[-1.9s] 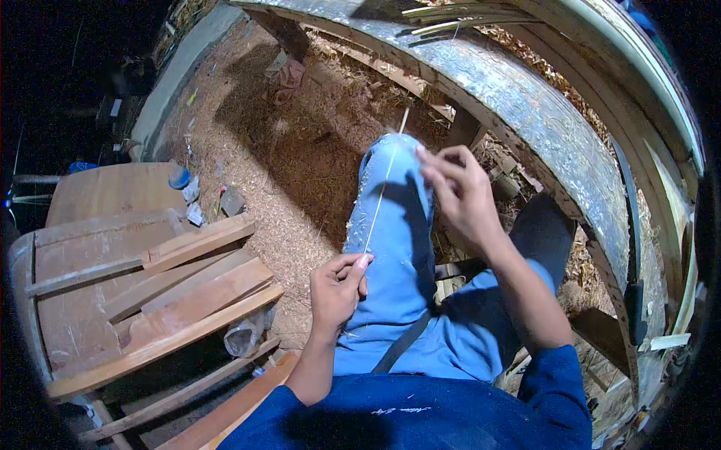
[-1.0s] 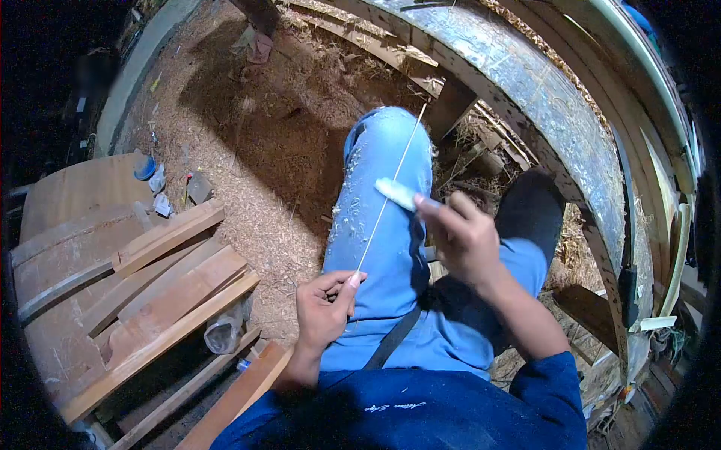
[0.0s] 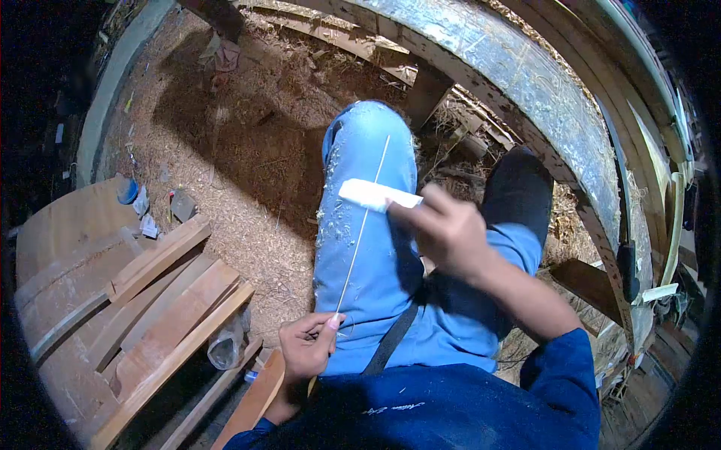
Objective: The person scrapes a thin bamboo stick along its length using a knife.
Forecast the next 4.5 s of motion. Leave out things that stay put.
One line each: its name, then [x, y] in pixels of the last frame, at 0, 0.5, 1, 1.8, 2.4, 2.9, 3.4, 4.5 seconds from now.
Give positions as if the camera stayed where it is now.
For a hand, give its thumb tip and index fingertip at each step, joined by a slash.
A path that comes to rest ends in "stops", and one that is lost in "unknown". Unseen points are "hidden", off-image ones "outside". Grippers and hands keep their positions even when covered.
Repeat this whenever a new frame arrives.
thin bamboo stick: [360, 234] [357, 235] [359, 241] [374, 209] [378, 209] [376, 224] [369, 229] [375, 187]
knife with steel blade: [397, 201] [403, 183] [426, 154] [384, 278] [388, 281] [410, 212] [404, 228] [396, 221]
left hand: [334, 318]/[341, 315] [327, 320]/[333, 320] [328, 322]/[334, 320] [348, 297]/[349, 294] [354, 294]/[353, 295] [349, 304]/[348, 307] [337, 307]/[335, 310] [349, 268]/[349, 264]
right hand: [420, 229]/[391, 204] [414, 211]/[394, 188] [432, 168]/[425, 151] [398, 292]/[362, 281] [399, 303]/[369, 280] [421, 248]/[399, 212] [417, 258]/[393, 230] [415, 250]/[386, 224]

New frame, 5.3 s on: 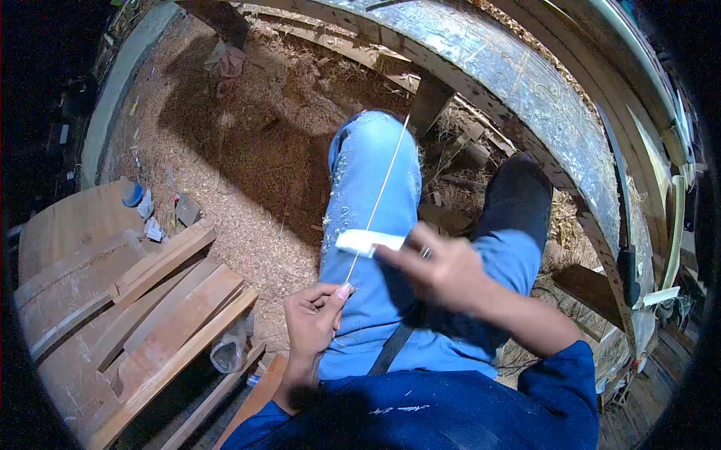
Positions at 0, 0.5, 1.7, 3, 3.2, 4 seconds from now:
thin bamboo stick: [375, 207] [367, 228] [360, 231] [383, 218] [383, 216] [385, 207]
knife with steel blade: [392, 245] [422, 183] [443, 175] [400, 246] [405, 240] [402, 245]
left hand: [346, 288]/[351, 291] [330, 305]/[336, 309] [322, 309]/[332, 311] [359, 279]/[368, 279] [357, 279]/[366, 277] [356, 277]/[363, 276]
right hand: [415, 266]/[384, 246] [432, 219]/[415, 178] [431, 182]/[426, 180] [408, 267]/[397, 247] [414, 257]/[403, 235] [411, 254]/[399, 240]

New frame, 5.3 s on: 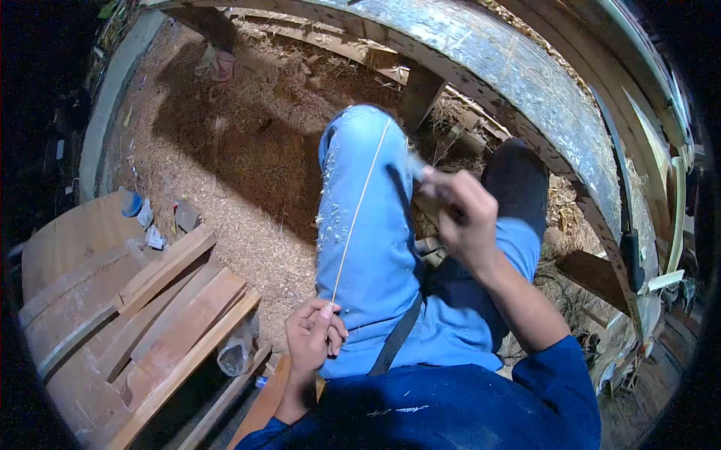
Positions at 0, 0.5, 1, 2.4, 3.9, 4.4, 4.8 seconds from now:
thin bamboo stick: [357, 214] [373, 199] [370, 207] [370, 228] [364, 231] stops
knife with steel blade: [427, 178] [393, 255] [397, 225] [449, 148] [398, 232] [395, 215] [390, 221]
left hand: [327, 305]/[336, 308] [346, 290]/[355, 292] [347, 300]/[356, 304] [338, 312]/[346, 317] [362, 246]/[362, 245] stops
right hand: [438, 200]/[428, 174] [404, 276]/[384, 256] [406, 246]/[393, 227] [441, 145]/[445, 142] [416, 258]/[386, 233] [412, 243]/[385, 210] [413, 235]/[379, 219]

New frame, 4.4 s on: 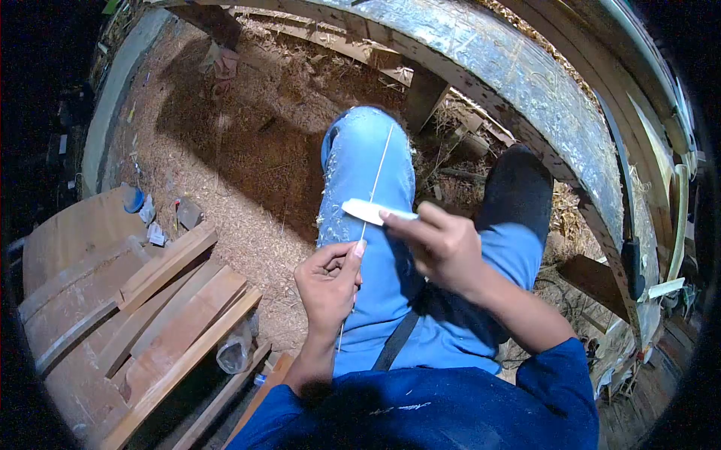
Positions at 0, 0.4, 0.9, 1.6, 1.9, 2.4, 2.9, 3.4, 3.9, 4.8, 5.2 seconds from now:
thin bamboo stick: [363, 234] [362, 236] [360, 240] [358, 240] [362, 231] [360, 236] [359, 237] [360, 235] [352, 250] stops
knife with steel blade: [397, 218] [391, 224] [391, 206] [400, 211] [390, 240] [402, 186] [408, 177] [424, 153] [401, 202] [417, 166] [441, 164]
left hand: [360, 248]/[361, 247] [358, 250]/[358, 251] [357, 255]/[358, 255] [357, 252]/[358, 252] [359, 253]/[361, 249] [358, 255]/[362, 249] [357, 255]/[360, 249] [357, 257]/[359, 252] [350, 270]/[351, 267] [349, 278]/[351, 278] [349, 264]/[354, 259]
right hand: [413, 246]/[386, 214] [414, 239]/[380, 222] [413, 234]/[382, 202] [402, 221]/[390, 198] [396, 256]/[378, 238] [423, 208]/[399, 180] [419, 200]/[402, 165] [423, 162]/[413, 132] [403, 218]/[390, 193] [422, 190]/[409, 161] [430, 166]/[414, 164]

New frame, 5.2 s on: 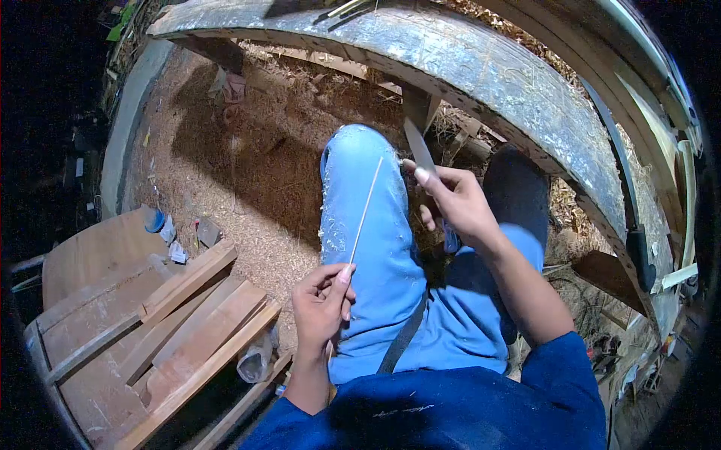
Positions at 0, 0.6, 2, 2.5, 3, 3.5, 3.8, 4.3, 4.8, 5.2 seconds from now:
thin bamboo stick: [351, 259] [353, 251] [358, 234] [360, 231] [356, 238] [353, 256] [353, 258] [353, 257] [353, 259] [359, 264]
knife with steel blade: [428, 171] [415, 194] [375, 251] [385, 213] [380, 215] [382, 203] [390, 180] [393, 177] [423, 157] [416, 161]
left hand: [348, 272]/[353, 267] [352, 256]/[351, 248] [348, 259]/[352, 255] [351, 258]/[354, 252] [350, 266]/[349, 261] [347, 281]/[345, 278] [347, 284]/[344, 282] [348, 286]/[346, 283] [345, 291]/[345, 292] [346, 295]/[348, 295]
right hand: [415, 175]/[404, 173] [419, 187]/[400, 169] [397, 277]/[364, 257] [406, 241]/[375, 218] [405, 244]/[369, 223] [401, 229]/[371, 204] [406, 204]/[385, 175] [408, 207]/[385, 169] [426, 179]/[415, 146] [403, 163]/[402, 180]

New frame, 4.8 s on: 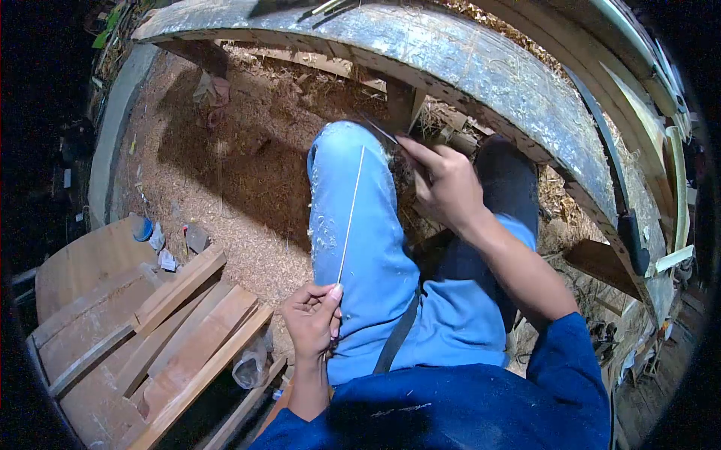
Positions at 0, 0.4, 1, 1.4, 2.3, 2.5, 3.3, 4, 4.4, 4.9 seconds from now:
thin bamboo stick: [344, 256] [350, 261] [356, 262] [335, 244] [342, 242] [340, 244] [339, 248] [342, 246] [343, 246] hidden
knife with steel blade: [410, 151] [403, 154] [402, 154] [371, 149] [363, 201] [372, 173] [379, 171] [371, 182] [379, 173] [375, 182]
left hand: [337, 289]/[337, 290] [338, 293]/[340, 293] [345, 293]/[344, 291] [343, 226]/[342, 217] stops
right hand: [414, 172]/[401, 140] [390, 157]/[389, 174] [381, 158]/[378, 165] [353, 161]/[359, 166] [377, 218]/[355, 198] [379, 192]/[363, 169] [392, 186]/[370, 165] [388, 199]/[363, 170] [382, 185]/[366, 162] [383, 201]/[365, 177]

